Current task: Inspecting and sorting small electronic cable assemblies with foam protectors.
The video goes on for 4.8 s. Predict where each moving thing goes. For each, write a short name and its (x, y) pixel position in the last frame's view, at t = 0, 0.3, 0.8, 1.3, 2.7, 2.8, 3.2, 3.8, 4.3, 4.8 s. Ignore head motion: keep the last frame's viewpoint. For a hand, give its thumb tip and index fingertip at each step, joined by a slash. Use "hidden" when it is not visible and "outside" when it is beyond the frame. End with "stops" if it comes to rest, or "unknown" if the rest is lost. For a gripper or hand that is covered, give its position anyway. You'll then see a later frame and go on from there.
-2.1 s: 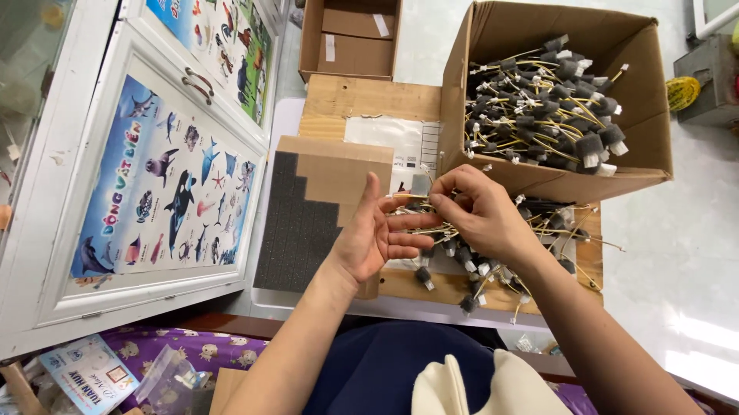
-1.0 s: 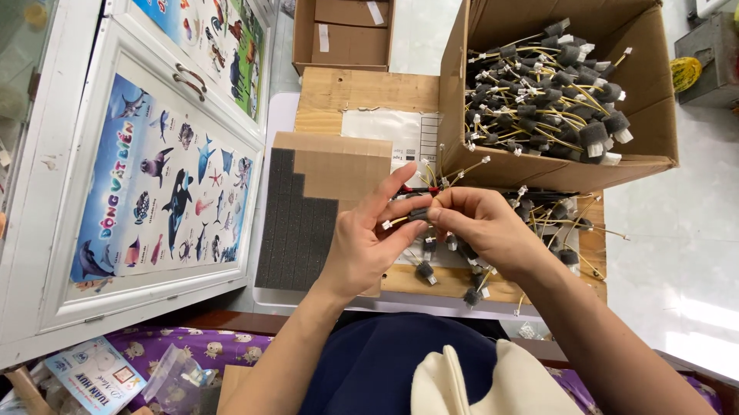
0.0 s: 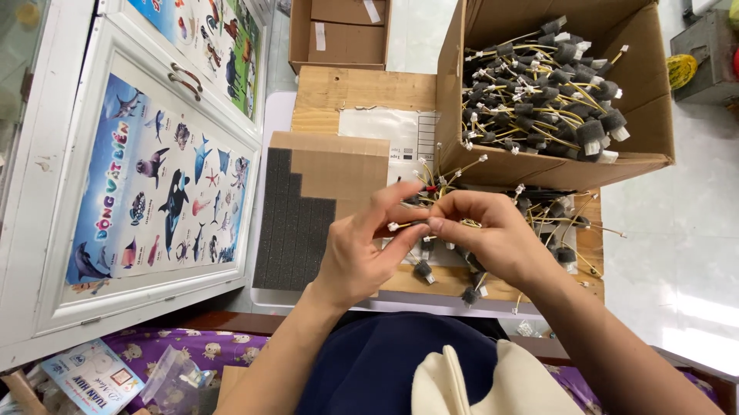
yellow cable with white connectors: (441, 222) (478, 179) (487, 178) (589, 82) hidden hidden hidden hidden hidden hidden
yellow cable with white connectors: hidden hidden hidden (413, 198) (445, 191) (441, 195) (440, 189) (441, 194) (442, 195) (442, 205)
small gray foam strip: (420, 224) (449, 189) (497, 130) hidden hidden hidden hidden hidden hidden hidden
small gray foam strip: (294, 184) (294, 184) (294, 184) (294, 184) (294, 184) (297, 185) (290, 178) (412, 200) (414, 196) (420, 212)
left hand: (421, 232)/(413, 181) (367, 210)/(356, 180) (433, 235)/(430, 210) (408, 210)/(415, 215) (297, 193)/(298, 165) (295, 198)/(295, 174) (306, 193)/(287, 183) (407, 211)/(404, 207) (409, 200)/(405, 207) (375, 179)/(417, 200)
right hand: (432, 225)/(432, 228) (479, 158)/(475, 158) (502, 142)/(489, 148) (595, 85)/(599, 43) (427, 195)/(423, 178) (427, 198)/(420, 185) (425, 195)/(421, 182) (430, 197)/(424, 184) (433, 201)/(425, 183) (439, 212)/(435, 201)

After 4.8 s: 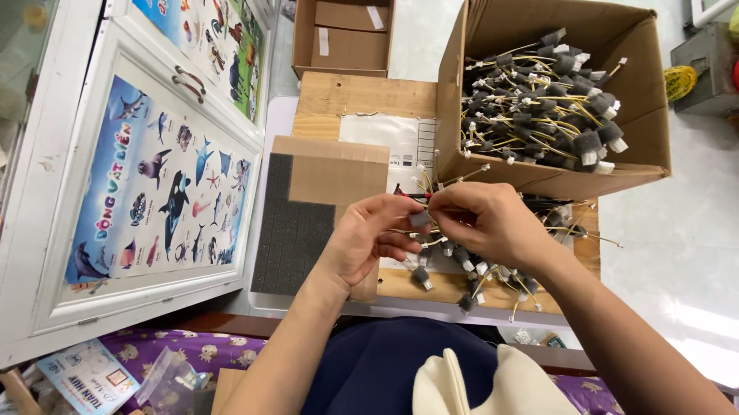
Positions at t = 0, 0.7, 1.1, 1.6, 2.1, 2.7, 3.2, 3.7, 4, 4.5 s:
yellow cable with white connectors: (441, 212) (442, 220) (441, 220) (550, 133) hidden hidden hidden hidden hidden hidden
yellow cable with white connectors: hidden hidden hidden (363, 218) (395, 219) (420, 195) (426, 192) (427, 195) (422, 194) (432, 194)
small gray foam strip: (286, 166) (286, 166) (286, 166) (286, 166) (286, 166) hidden hidden (273, 164) (312, 172) (409, 203)
left hand: (375, 185)/(417, 206) (423, 234)/(418, 171) (424, 229)/(425, 177) (357, 227)/(354, 218) (382, 219)/(366, 178) (306, 176)/(300, 157) (282, 183)/(285, 144) (284, 182)/(269, 162) (307, 180)/(296, 175) (406, 214)/(401, 212)
right hand: (438, 219)/(435, 208) (440, 220)/(444, 222) (446, 207)/(447, 226) (525, 121)/(525, 124) (414, 224)/(406, 210) (417, 198)/(409, 189) (424, 202)/(414, 167) (424, 203)/(414, 179) (422, 199)/(417, 191) (427, 199)/(419, 184)

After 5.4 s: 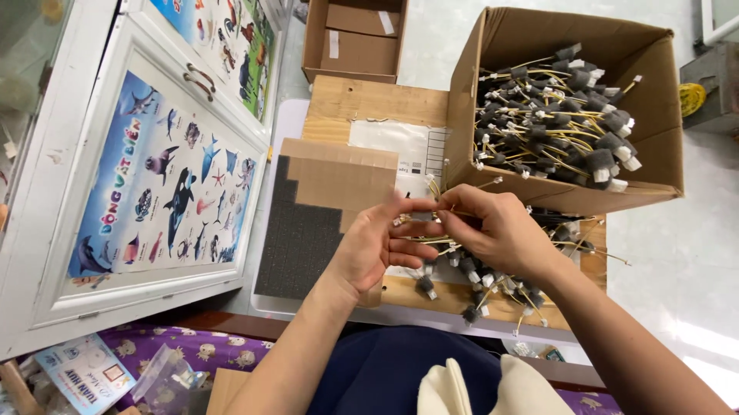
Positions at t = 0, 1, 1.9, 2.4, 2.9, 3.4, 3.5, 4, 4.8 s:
yellow cable with white connectors: (445, 212) (436, 227) hidden hidden hidden hidden hidden hidden hidden
yellow cable with white connectors: hidden hidden (437, 195) (441, 202) (439, 199) (438, 200) (440, 203) (441, 204) (434, 217)
small gray foam strip: (423, 210) (420, 231) hidden hidden hidden hidden hidden hidden hidden
small gray foam strip: (283, 167) (283, 167) (283, 167) (274, 171) (269, 173) (417, 209) (418, 205) (418, 205) (414, 215)
left hand: (391, 190)/(431, 203) (427, 239)/(427, 194) (401, 189)/(402, 190) (280, 180)/(285, 149) (282, 179)/(257, 166) (409, 220)/(408, 225) (412, 216)/(409, 220) (420, 206)/(414, 230) (423, 223)/(418, 180)
right hand: (445, 218)/(444, 211) (440, 224)/(449, 244) (433, 197)/(430, 191) (432, 205)/(429, 196) (430, 204)/(425, 194) (434, 206)/(429, 197) (434, 207)/(428, 197) (433, 210)/(431, 199) (436, 218)/(433, 216)

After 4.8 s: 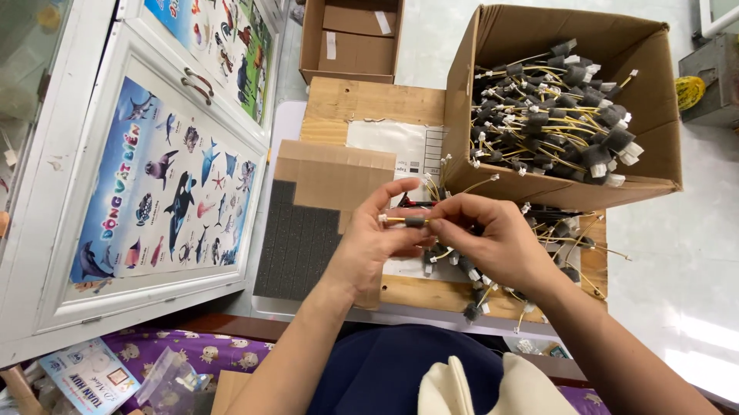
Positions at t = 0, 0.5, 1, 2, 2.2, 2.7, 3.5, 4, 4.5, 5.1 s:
yellow cable with white connectors: (434, 222) (439, 225) (536, 130) hidden hidden hidden hidden hidden hidden hidden
yellow cable with white connectors: hidden hidden hidden (423, 203) (419, 208) (429, 206) (438, 204) (435, 205) (440, 204) (444, 201)
small gray foam strip: (415, 221) (419, 226) (508, 125) hidden hidden hidden hidden hidden hidden hidden
small gray foam strip: hidden hidden hidden hidden hidden (354, 245) (350, 248) (399, 223) (418, 208) (423, 202)
left hand: (423, 228)/(418, 185) (421, 240)/(398, 162) (429, 231)/(431, 220) (393, 194)/(394, 190) (384, 193)/(384, 192) (353, 187)/(355, 185) (352, 264)/(352, 244) (395, 229)/(384, 219) (412, 219)/(409, 216) (382, 197)/(431, 210)
right hand: (436, 223)/(434, 221) (437, 222)/(440, 234) (530, 133)/(531, 128) (428, 209)/(414, 196) (420, 210)/(410, 197) (428, 206)/(420, 201) (428, 210)/(423, 193) (433, 211)/(427, 201) (434, 208)/(427, 198) (440, 203)/(441, 198)

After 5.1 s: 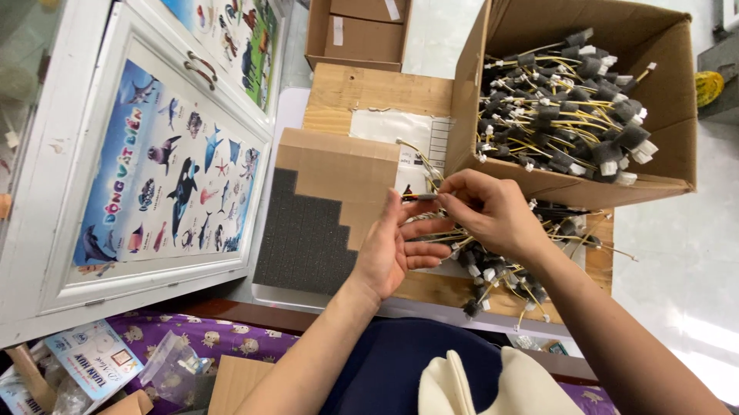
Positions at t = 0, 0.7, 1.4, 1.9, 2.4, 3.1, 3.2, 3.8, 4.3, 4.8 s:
yellow cable with white connectors: (448, 198) (449, 222) (449, 222) (515, 184) (591, 127) (555, 165) stops
yellow cable with white connectors: hidden hidden hidden hidden (459, 232) (427, 196) (427, 197) (440, 197) stops
small gray foam strip: (426, 198) (432, 215) (431, 222) (535, 150) (548, 143) (563, 136) stops
small gray foam strip: (335, 213) (335, 213) (335, 213) (335, 213) (335, 213) (335, 213) (335, 213) (356, 212) (374, 211) (419, 206)
left hand: (384, 193)/(435, 207) (398, 192)/(429, 189) (434, 223)/(423, 195) (462, 233)/(461, 210) (446, 244)/(446, 230) (394, 191)/(396, 177) (395, 186)/(400, 183) (328, 226)/(339, 198) (370, 218)/(363, 215) (413, 214)/(411, 213)
right hand: (443, 200)/(445, 195) (452, 232)/(448, 222) (447, 232)/(445, 230) (526, 180)/(510, 185) (605, 130)/(612, 101) (428, 200)/(419, 188) (430, 205)/(420, 192) (430, 204)/(423, 188) (431, 205)/(421, 194) (432, 207)/(425, 195)

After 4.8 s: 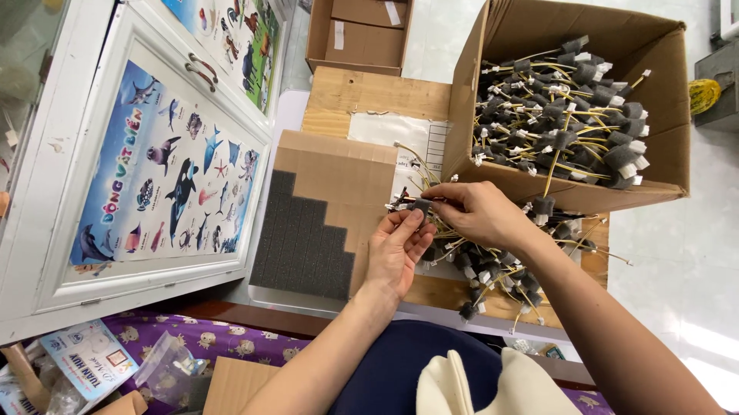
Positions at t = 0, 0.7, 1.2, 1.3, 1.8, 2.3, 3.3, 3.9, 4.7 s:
yellow cable with white connectors: (441, 202) (448, 201) (450, 217) (449, 217) (450, 221) (488, 211) hidden hidden hidden
yellow cable with white connectors: hidden hidden hidden hidden hidden hidden (434, 161) (434, 186) (442, 201)
small gray foam strip: (420, 206) (428, 193) (429, 222) (430, 220) (429, 219) hidden hidden hidden hidden
left hand: (415, 214)/(413, 214) (365, 177)/(432, 203) (410, 201)/(431, 210) (430, 225)/(431, 209) (409, 213)/(419, 171) (414, 208)/(407, 145) (421, 149)/(418, 151) (398, 184)/(395, 183) (353, 262)/(359, 235)
right hand: (434, 207)/(426, 195) (442, 206)/(440, 196) (447, 222)/(447, 213) (448, 219)/(448, 213) (449, 223)/(452, 221) (483, 204)/(482, 207) (458, 162)/(455, 127) (436, 193)/(434, 187) (437, 206)/(431, 197)

